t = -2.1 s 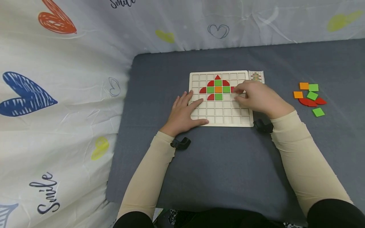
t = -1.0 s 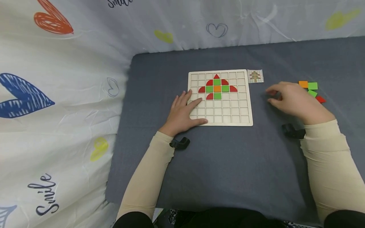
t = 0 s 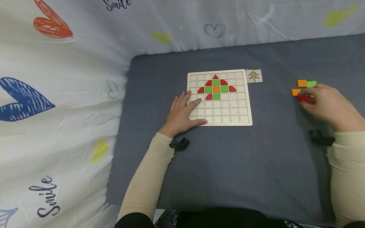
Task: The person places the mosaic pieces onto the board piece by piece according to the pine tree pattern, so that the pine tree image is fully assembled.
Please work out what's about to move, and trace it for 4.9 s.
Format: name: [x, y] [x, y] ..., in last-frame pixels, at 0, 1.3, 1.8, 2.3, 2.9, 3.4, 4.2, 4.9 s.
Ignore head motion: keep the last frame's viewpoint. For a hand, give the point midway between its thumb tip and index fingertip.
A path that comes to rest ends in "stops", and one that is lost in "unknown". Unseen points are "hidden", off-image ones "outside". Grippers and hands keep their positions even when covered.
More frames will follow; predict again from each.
red quarter-circle mosaic piece: [302, 98] [293, 101] [287, 100] [282, 101] [279, 100] [275, 98] [270, 98] [251, 93]
right hand: [301, 100] [295, 103] [284, 104] [281, 103] [275, 101] [274, 99] [268, 99] [247, 94]

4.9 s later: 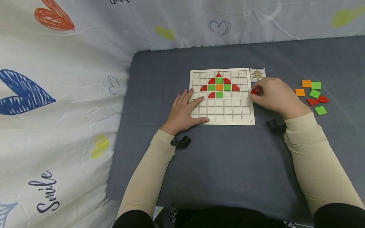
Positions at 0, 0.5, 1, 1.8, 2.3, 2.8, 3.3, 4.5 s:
red quarter-circle mosaic piece: [254, 92] [236, 90] [229, 94] stops
right hand: [251, 93] [234, 91] [227, 95] [226, 95] [227, 95] [226, 96] [232, 94] [281, 90]

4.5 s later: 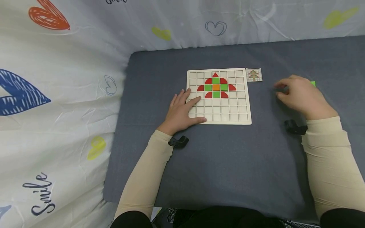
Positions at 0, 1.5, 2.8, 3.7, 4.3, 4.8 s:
orange square mosaic piece: hidden [281, 97] [249, 98] [220, 100] [217, 100] [217, 102]
right hand: [277, 89] [279, 96] [246, 98] [218, 101] stops

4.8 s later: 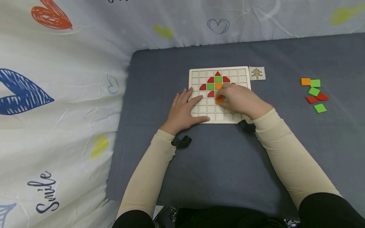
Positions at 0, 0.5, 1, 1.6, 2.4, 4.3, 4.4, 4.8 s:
green square mosaic piece: [314, 92] [314, 92] [314, 92] [314, 92] [314, 86] [289, 92] [285, 91] [273, 94]
right hand: [219, 102] [226, 100] [240, 95] [266, 88] [300, 87] [287, 91] [284, 91] [271, 94]

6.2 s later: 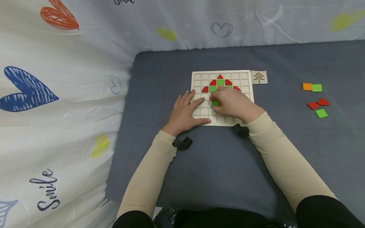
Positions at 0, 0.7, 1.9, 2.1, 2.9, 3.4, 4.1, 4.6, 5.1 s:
right hand: [212, 105] [211, 105] [234, 96] [244, 94] [293, 85] [319, 84] [317, 91] stops

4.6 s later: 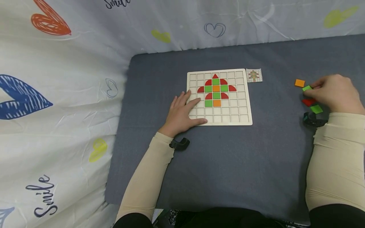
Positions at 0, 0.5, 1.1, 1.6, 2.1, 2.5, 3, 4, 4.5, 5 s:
green square mosaic piece: [307, 89] [307, 85] [282, 86] [262, 92] [245, 97] [230, 102] [225, 103] stops
right hand: [313, 91] [312, 88] [283, 88] [262, 93] [243, 98] [231, 103] [226, 104] [234, 101] [249, 97] [274, 97]

